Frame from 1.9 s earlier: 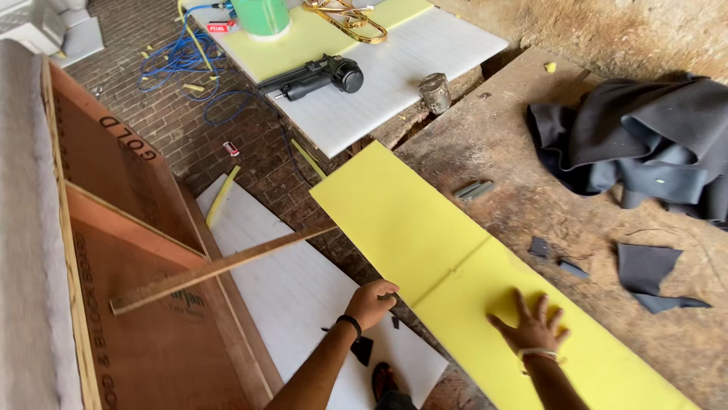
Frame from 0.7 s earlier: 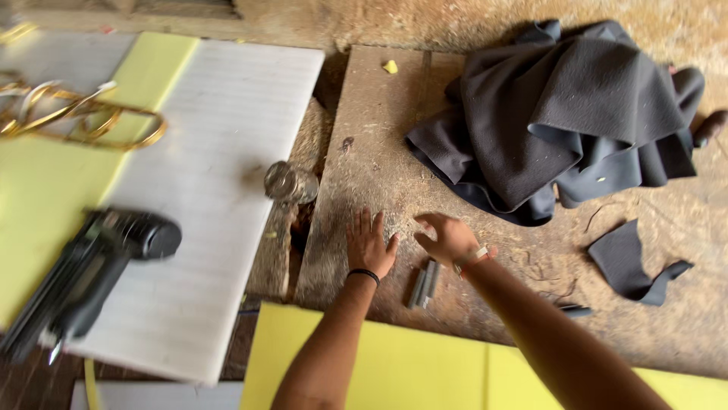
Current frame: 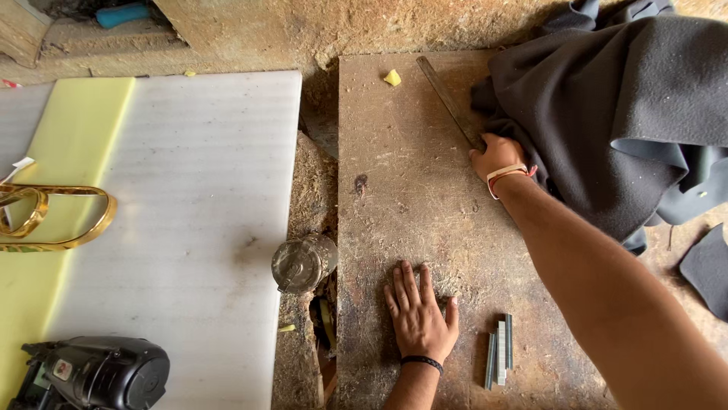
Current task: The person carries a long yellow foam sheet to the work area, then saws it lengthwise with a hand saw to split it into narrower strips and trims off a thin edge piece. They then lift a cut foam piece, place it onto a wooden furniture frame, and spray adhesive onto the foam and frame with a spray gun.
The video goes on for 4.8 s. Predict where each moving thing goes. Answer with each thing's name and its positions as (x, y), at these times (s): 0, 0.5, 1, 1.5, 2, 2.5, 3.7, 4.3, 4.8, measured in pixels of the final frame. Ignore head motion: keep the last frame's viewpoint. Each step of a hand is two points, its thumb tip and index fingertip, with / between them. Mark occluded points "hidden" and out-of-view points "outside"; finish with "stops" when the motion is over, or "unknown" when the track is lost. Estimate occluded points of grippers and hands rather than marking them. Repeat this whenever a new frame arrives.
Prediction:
long steel saw blade: (450, 106) (469, 240) outside outside outside outside outside outside outside
left hand: (451, 291)/(418, 261) (443, 301)/(411, 270) outside/(626, 407) outside outside outside outside outside outside
right hand: (470, 151)/(485, 133) (498, 293)/(497, 296) outside outside outside outside outside outside outside

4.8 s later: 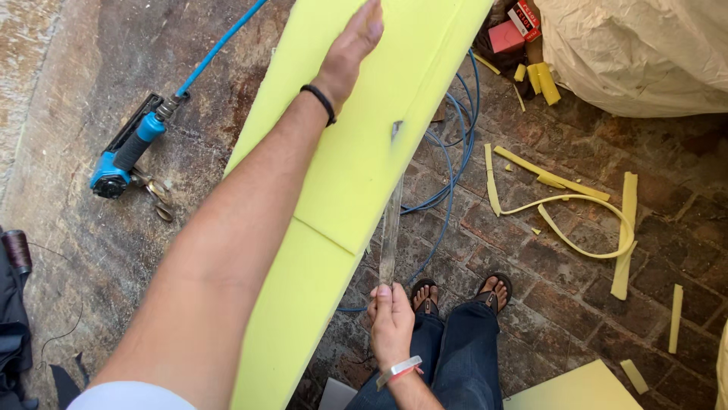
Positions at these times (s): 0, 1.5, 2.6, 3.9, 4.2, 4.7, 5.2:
long steel saw blade: (391, 219) (344, 234) (312, 356) outside outside outside outside
left hand: (388, 20)/outside (300, 298)/(289, 251) (271, 369)/(270, 313) outside outside outside outside
right hand: (386, 260)/(376, 271) (344, 321)/(335, 332) outside outside outside outside outside

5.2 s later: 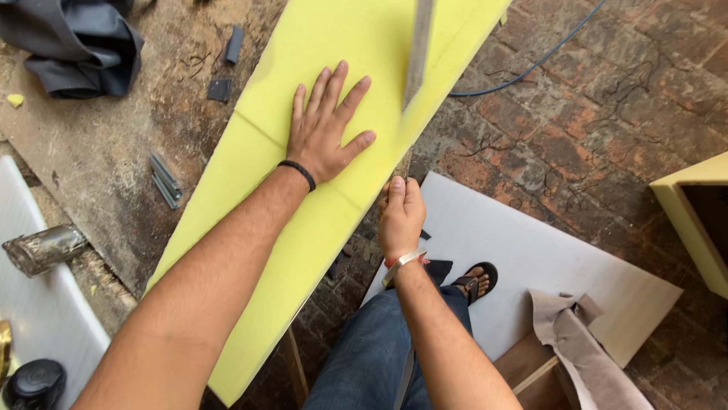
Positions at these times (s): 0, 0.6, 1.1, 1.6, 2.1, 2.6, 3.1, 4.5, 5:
long steel saw blade: (411, 91) (355, 252) (347, 251) (332, 251) (314, 269) (283, 351) (282, 321) (216, 292) (227, 306)
left hand: (373, 137)/(363, 84) (362, 111)/(372, 76) (309, 245)/(308, 195) (304, 202)/(311, 165) (278, 243)/(279, 207) (252, 243)/(264, 201) (196, 241)/(243, 207) (185, 256)/(193, 259) (179, 278)/(184, 279)
right hand: (394, 198)/(383, 212) (346, 298)/(337, 308) (331, 312)/(323, 321) (316, 321)/(309, 333) (290, 349)/(284, 361) (265, 386)/(261, 393) (278, 390)/(276, 396) (230, 313)/(251, 313) (265, 342)/(282, 345)

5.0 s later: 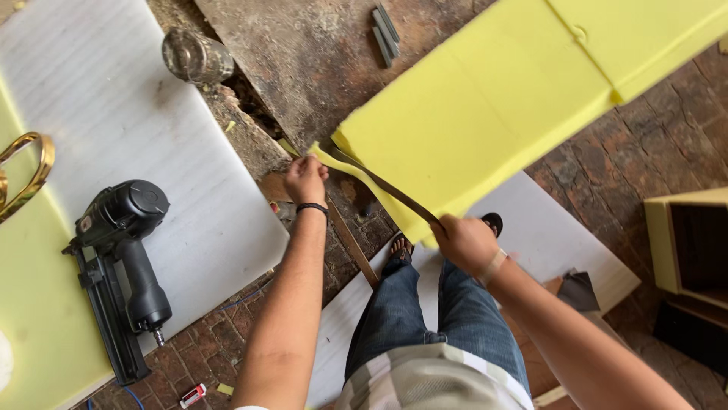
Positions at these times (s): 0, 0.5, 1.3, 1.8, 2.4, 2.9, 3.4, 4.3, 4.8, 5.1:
long steel saw blade: (388, 188) (397, 210) (411, 295) hidden hidden hidden hidden hidden hidden hidden
thin yellow foam strip: (366, 182) (373, 203) (280, 202) hidden hidden hidden hidden hidden hidden hidden
grey upholstered plywood panel: (569, 353) (569, 353) (569, 353) (569, 353) (569, 353) (569, 353) outside outside outside outside
left hand: (313, 154)/(315, 156) (302, 164)/(305, 170) (173, 148)/(179, 153) (483, 155)/(485, 126) outside outside outside outside outside outside
right hand: (431, 226)/(440, 233) (425, 237)/(432, 240) (434, 290)/(434, 293) (553, 347)/(561, 332) outside outside outside outside outside outside

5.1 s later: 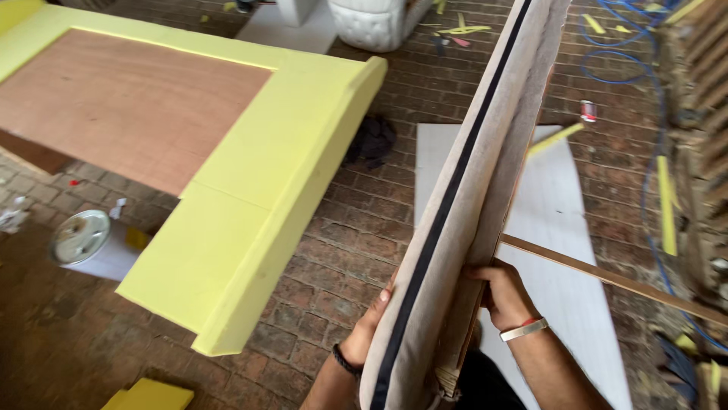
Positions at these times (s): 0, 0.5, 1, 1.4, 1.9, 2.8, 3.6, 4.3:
grey upholstered plywood panel: (478, 182) (473, 204) (431, 223) (423, 223) (434, 206) (532, 158) (591, 187) (669, 173)
long wooden stick: (614, 279) (614, 279) (614, 279) (587, 278) (580, 314) (624, 238) (706, 262) (714, 260)
left hand: (382, 290)/(412, 284) (429, 258)/(411, 212) (510, 234)/(479, 205) (495, 256)/(469, 235) (513, 260)/(481, 241) (554, 230)/(495, 214) (701, 274)/(637, 202) outside
right hand: (473, 270)/(463, 262) (465, 302)/(454, 291) (532, 302)/(535, 304) (518, 266)/(521, 243) (524, 309)/(518, 299) (585, 219)/(586, 203) (656, 245)/(646, 228) (668, 280)/(662, 271)

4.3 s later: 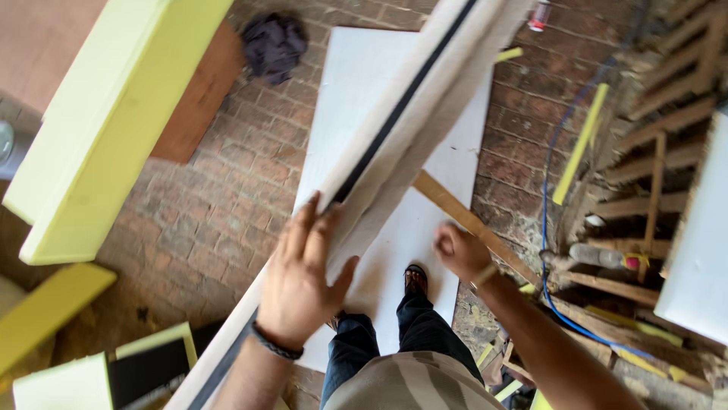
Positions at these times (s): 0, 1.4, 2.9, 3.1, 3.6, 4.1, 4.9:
grey upholstered plywood panel: (387, 142) outside stops
left hand: (351, 256)/(329, 200) (426, 400)/(417, 384) outside outside outside outside outside
right hand: (433, 244)/(439, 233) outside outside outside outside outside outside

